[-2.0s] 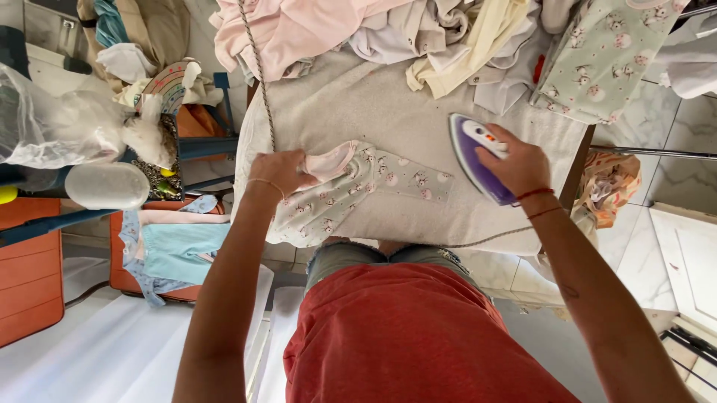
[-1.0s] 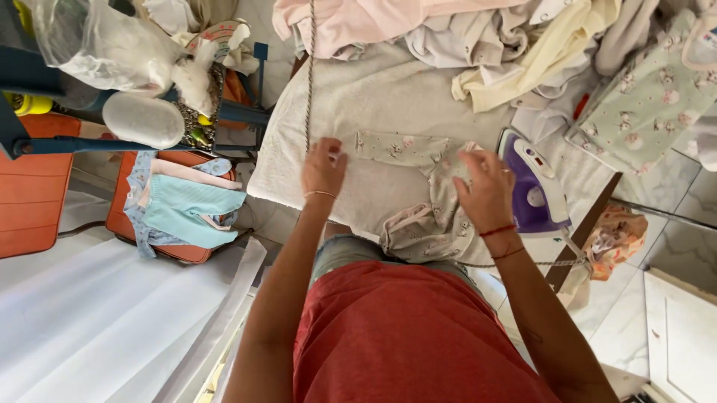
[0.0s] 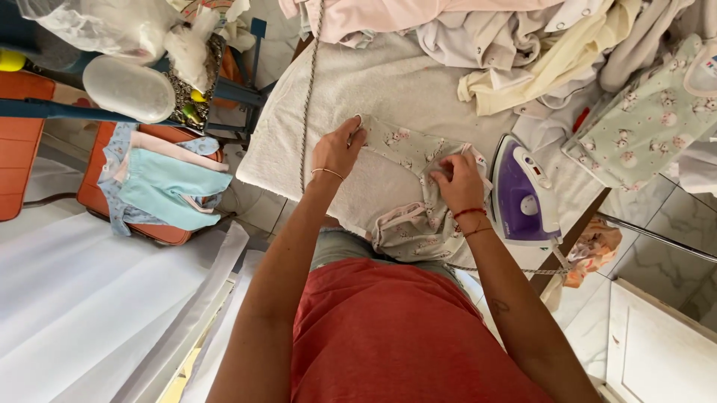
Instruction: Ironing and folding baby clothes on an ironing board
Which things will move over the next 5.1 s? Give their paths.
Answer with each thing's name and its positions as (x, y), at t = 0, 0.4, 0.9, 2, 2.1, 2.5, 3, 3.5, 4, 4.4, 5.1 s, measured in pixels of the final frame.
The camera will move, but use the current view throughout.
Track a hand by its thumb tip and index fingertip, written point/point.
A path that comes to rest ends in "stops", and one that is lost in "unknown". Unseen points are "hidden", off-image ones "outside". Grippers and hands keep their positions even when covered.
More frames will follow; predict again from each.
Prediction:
purple and white iron: (524, 193) (524, 193) (524, 193) (372, 140) (357, 134) (355, 130) (360, 105) (527, 237) (522, 244) (521, 250) (521, 250)
left hand: (364, 134)/(361, 121) (362, 139)/(358, 124) (335, 132)/(336, 109) (301, 157)/(277, 132) (298, 154)/(275, 130) (294, 151)/(273, 127) (293, 153)/(275, 129) (402, 152)/(405, 142) (426, 162)/(422, 161) (423, 172)/(429, 160) (429, 169)/(425, 148)
right hand: (431, 172)/(444, 162) (383, 214)/(385, 212) (412, 176)/(423, 136) (365, 148)/(357, 117) (351, 142)/(343, 112) (350, 137)/(343, 106) (357, 109)/(356, 80) (528, 229)/(555, 217) (524, 236)/(557, 229) (475, 201)/(487, 183) (481, 198)/(498, 185)

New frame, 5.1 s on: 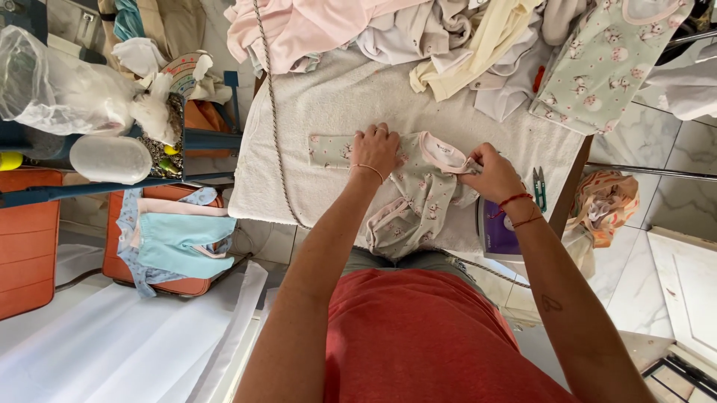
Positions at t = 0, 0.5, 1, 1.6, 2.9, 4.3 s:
purple and white iron: (503, 218) (503, 218) (503, 218) (503, 218) (378, 133) (426, 202)
green printed baby bodysuit: (417, 188) (414, 189) (393, 187) (378, 155) (397, 169) (396, 156)
left hand: (402, 163)/(392, 144) (330, 192)/(331, 197) (328, 173)/(318, 138) (406, 249)/(409, 232) (327, 164)/(323, 169) (306, 161)/(304, 159)
right hand: (454, 177)/(468, 161) (457, 174)/(464, 155) (446, 165)/(423, 143) (463, 132)/(449, 139) (366, 133)/(373, 108) (414, 199)/(418, 175)

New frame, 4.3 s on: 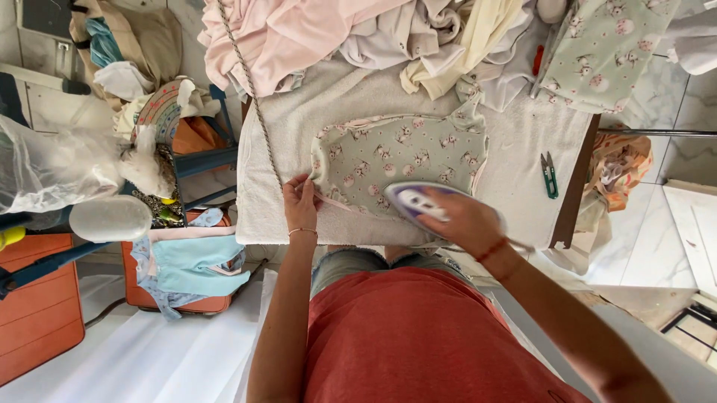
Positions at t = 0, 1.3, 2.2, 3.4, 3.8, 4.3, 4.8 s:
purple and white iron: (435, 209) (521, 205) stops
green printed baby bodysuit: (398, 162) (391, 177) (387, 166) (408, 163) (408, 164) (409, 164) (421, 165)
left hand: (307, 181)/(305, 178) (314, 188)/(310, 186) (304, 177)/(295, 171) (361, 204)/(351, 196) (360, 184)/(351, 179) (438, 154)/(446, 143) (451, 152)/(452, 150)
right hand: (422, 214)/(424, 187) (308, 123)/(304, 119) (307, 118)/(307, 105) (451, 228)/(450, 228) (466, 178)/(472, 182) (442, 208)/(443, 200) (448, 213)/(448, 197)

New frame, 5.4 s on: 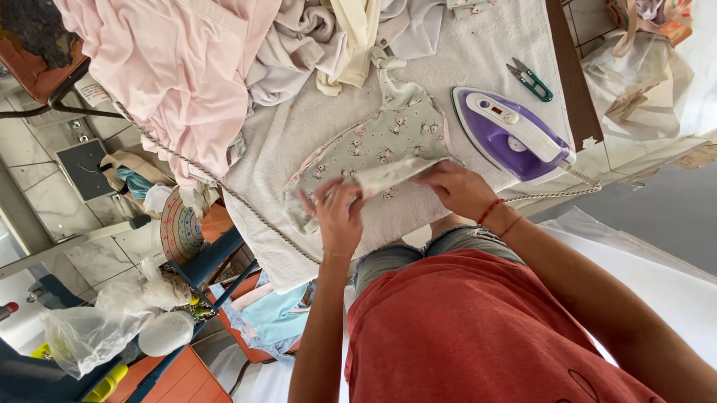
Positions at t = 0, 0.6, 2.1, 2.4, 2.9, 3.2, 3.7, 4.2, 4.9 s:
green printed baby bodysuit: (375, 157) (367, 160) (375, 173) (374, 176) (373, 175) (372, 176) (370, 177) (370, 174) (407, 151)
left hand: (366, 193)/(364, 193) (372, 198)/(361, 207) (327, 165)/(326, 167) (347, 183)/(344, 168) (380, 157)/(367, 159) (352, 172)/(342, 179) (378, 173)/(356, 148) (312, 210)/(293, 203) (409, 178)/(388, 143)
right hand: (431, 184)/(415, 180) (446, 167)/(445, 168) (402, 116)/(409, 105) (405, 161)/(418, 139) (426, 161)/(407, 129) (417, 151)/(418, 136) (399, 137)/(410, 127) (367, 188)/(357, 154) (431, 152)/(446, 127)

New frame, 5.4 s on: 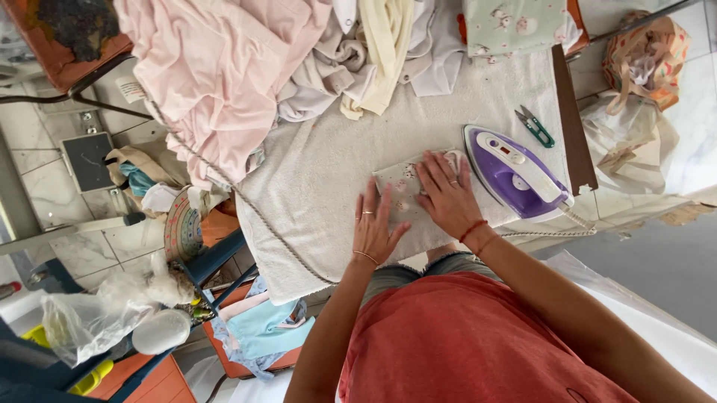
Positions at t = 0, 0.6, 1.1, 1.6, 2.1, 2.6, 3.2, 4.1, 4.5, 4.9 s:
green printed baby bodysuit: (417, 188) (424, 151) outside outside stops
pink baby pants: hidden hidden outside outside outside (220, 108) (421, 246) (424, 234) (367, 142) (347, 189)
left hand: (413, 222)/(390, 183) (454, 235)/(457, 213) (406, 259)/(394, 229) (396, 233)/(397, 214) (289, 88)/(262, 34) (312, 152)/(297, 142) (422, 290)/(390, 253) (381, 286)/(363, 269) (204, 188)/(205, 195) (292, 237)/(304, 240)
right hand: (416, 194)/(415, 163) (448, 196)/(442, 177) (549, 7)/(551, 3) (596, 13)/outside (469, 193)/(470, 174) (430, 241)/(425, 205) (428, 279)/(419, 275) (458, 249)/(458, 239) (525, 159)/(536, 147) (463, 216)/(456, 218)

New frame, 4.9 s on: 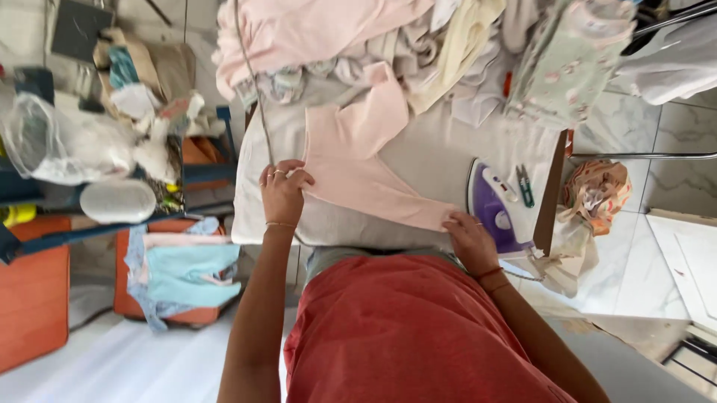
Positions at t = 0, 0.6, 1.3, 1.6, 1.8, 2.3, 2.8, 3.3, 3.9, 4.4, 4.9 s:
purple and white iron: (499, 209) (499, 209) (499, 209) (499, 209) (499, 209) (499, 209) (400, 221) (440, 242) (360, 213) (346, 212) (347, 212)
left hand: (298, 175)/(308, 183) (312, 188)/(297, 180) (330, 178)/(336, 170) (383, 214)/(393, 188) (395, 228)/(406, 196) (440, 263)/(455, 250) (313, 201)/(301, 177) (305, 199)/(295, 177) (305, 199)/(296, 199) (300, 198)/(294, 199) (299, 195)/(293, 199)
right hand: (451, 226)/(445, 225) (445, 224)/(453, 219) (438, 244)/(445, 226) (448, 260)/(462, 236) (446, 261)/(461, 234) (486, 219)/(520, 198) (386, 227)/(390, 204) (425, 250)/(426, 223) (343, 226)/(339, 199) (330, 228)/(320, 201) (333, 231)/(322, 205)

